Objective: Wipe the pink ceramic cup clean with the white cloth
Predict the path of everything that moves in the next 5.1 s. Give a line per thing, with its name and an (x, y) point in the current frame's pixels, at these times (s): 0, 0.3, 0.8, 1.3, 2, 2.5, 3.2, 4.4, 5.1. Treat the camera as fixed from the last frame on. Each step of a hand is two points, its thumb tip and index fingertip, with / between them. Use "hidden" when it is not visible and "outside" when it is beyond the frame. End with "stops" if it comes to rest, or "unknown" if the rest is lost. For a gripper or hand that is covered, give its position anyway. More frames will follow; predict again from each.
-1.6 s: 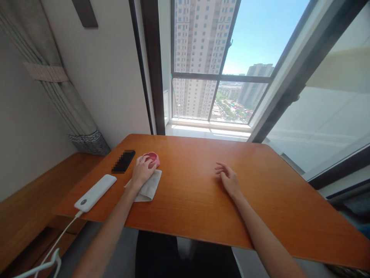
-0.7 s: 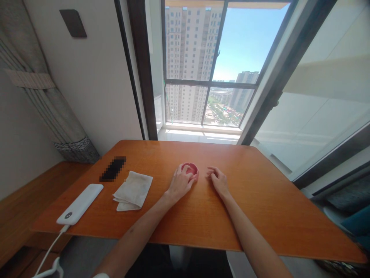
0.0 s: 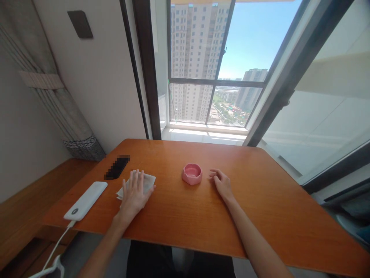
pink ceramic cup: (193, 174) (193, 174) (193, 174) (193, 174) (193, 174) (192, 174) (192, 173) (184, 175) (184, 178)
white cloth: (138, 188) (137, 189) (193, 206) (190, 209) (217, 179) (203, 186) (214, 169) (196, 178) (193, 181)
left hand: (152, 185)/(142, 171) (145, 188)/(141, 177) (203, 224)/(200, 195) (184, 173)/(185, 169) (185, 176)/(187, 168) (202, 178)/(198, 162) (190, 175)/(189, 166) (186, 172)/(193, 166) (173, 167)/(187, 162)
right hand: (215, 177)/(210, 171) (215, 177)/(210, 172) (213, 179)/(207, 174) (203, 183)/(205, 188) (229, 160)/(228, 159) (218, 164)/(213, 159) (222, 165)/(223, 168) (188, 190)/(186, 182) (192, 191)/(186, 191)

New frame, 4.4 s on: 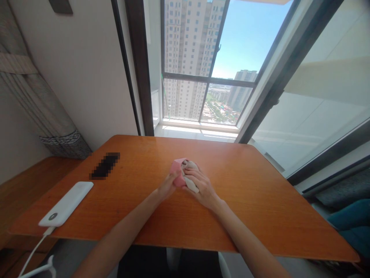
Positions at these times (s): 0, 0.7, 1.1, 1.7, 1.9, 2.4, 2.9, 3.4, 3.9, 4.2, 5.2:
white cloth: (191, 175) (188, 178) (190, 181) (188, 175) (193, 183) (190, 175) (190, 174) (192, 184) (189, 175) (195, 184) (192, 180)
left hand: (181, 169)/(188, 163) (168, 164)/(182, 159) (181, 171)/(179, 158) (177, 165)/(185, 161) (185, 178)/(180, 159) (174, 165)/(188, 166) (166, 164)/(187, 164) (185, 181)/(180, 159) (178, 168)/(185, 164) (187, 188)/(181, 161) (171, 170)/(182, 159)
right hand: (183, 188)/(181, 179) (187, 189)/(181, 189) (184, 184)/(180, 186) (185, 187)/(180, 184) (185, 181)/(179, 179) (186, 186)/(180, 184) (188, 185)/(185, 187) (186, 181)/(179, 180) (185, 189)/(182, 190) (188, 182)/(184, 186) (188, 184)/(186, 187)

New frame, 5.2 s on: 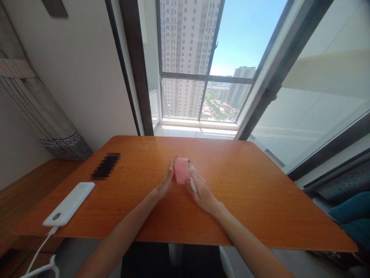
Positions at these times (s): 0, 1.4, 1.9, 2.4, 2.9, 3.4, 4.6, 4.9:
pink ceramic cup: (182, 171) (177, 166) (187, 177) (190, 174) (189, 170) (185, 172) (185, 172) (184, 169)
white cloth: (192, 178) (190, 169) (200, 171) (198, 169) (200, 170) (196, 174) (196, 173) (195, 170)
left hand: (170, 168)/(181, 157) (181, 174)/(171, 156) (190, 189)/(184, 166) (196, 187)/(196, 188) (192, 189)/(200, 184) (192, 191)/(194, 192) (193, 186)/(196, 184) (194, 183)/(198, 176)
right hand: (187, 181)/(186, 185) (196, 169)/(191, 156) (198, 162)/(189, 161) (205, 166)/(198, 159) (207, 167)/(200, 160) (200, 165)/(192, 162) (201, 167)/(196, 161) (198, 170)/(196, 161)

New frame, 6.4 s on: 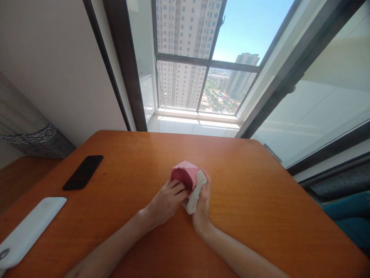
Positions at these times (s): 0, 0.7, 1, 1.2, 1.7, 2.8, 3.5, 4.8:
pink ceramic cup: (185, 176) (183, 178) (185, 183) (185, 176) (180, 179) (183, 178) (188, 186) (184, 188)
white cloth: (196, 192) (194, 193) (196, 190) (196, 191) (192, 195) (191, 195) (198, 198) (206, 173)
left hand: (182, 198)/(189, 199) (182, 201)/(189, 200) (178, 197)/(185, 197) (182, 201)/(194, 193) (183, 201)/(185, 203) (183, 200)/(191, 195) (177, 196)/(184, 199) (187, 205)/(181, 171)
right hand: (204, 183)/(199, 172) (201, 186)/(198, 173) (201, 173)/(194, 167) (203, 185)/(202, 173) (199, 185)/(195, 172) (198, 185)/(193, 172) (193, 179)/(189, 169) (219, 164)/(205, 156)

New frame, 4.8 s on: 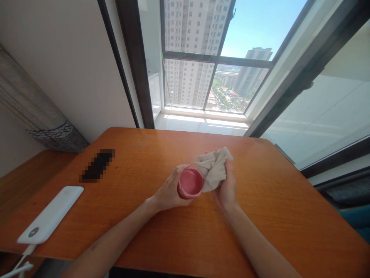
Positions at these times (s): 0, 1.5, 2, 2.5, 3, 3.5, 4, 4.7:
pink ceramic cup: (190, 184) (186, 168) (261, 172) (257, 170) stops
white cloth: (213, 168) (213, 189) (213, 189) (213, 189) (226, 186) (275, 193) (263, 193) (263, 193)
left hand: (194, 200)/(188, 167) (173, 173)/(177, 163) (175, 175)/(181, 172) (175, 176)/(181, 174) stops
right hand: (226, 160)/(212, 152) (187, 176)/(190, 178) (255, 176)/(260, 180) (247, 174)/(259, 165) (236, 197)/(222, 184) (260, 201)/(261, 187) (262, 185)/(270, 170) (256, 178)/(258, 172)

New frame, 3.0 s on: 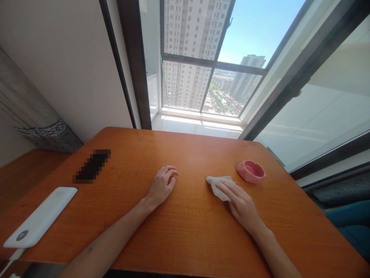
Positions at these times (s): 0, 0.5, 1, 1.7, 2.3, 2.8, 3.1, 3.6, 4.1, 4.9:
pink ceramic cup: (251, 171) (251, 171) (251, 171) (251, 171) (250, 170) (242, 167) (237, 165) (184, 190) (178, 184) (172, 180)
white cloth: (221, 187) (267, 193) (255, 193) (255, 193) (255, 193) (255, 193) (255, 193) (255, 193) (259, 188) (178, 192)
left hand: (172, 177)/(178, 177) (172, 178)/(178, 177) (173, 177)/(178, 178) (172, 177)/(178, 177) (173, 178)/(178, 178) (173, 177)/(178, 177) (176, 176)/(181, 175) (174, 172)/(190, 176) (168, 167)/(188, 177) (168, 170)/(184, 175)
right hand: (230, 197)/(218, 185) (252, 201)/(253, 188) (255, 187)/(262, 172) (249, 180)/(251, 174) (246, 175)/(263, 168) unknown

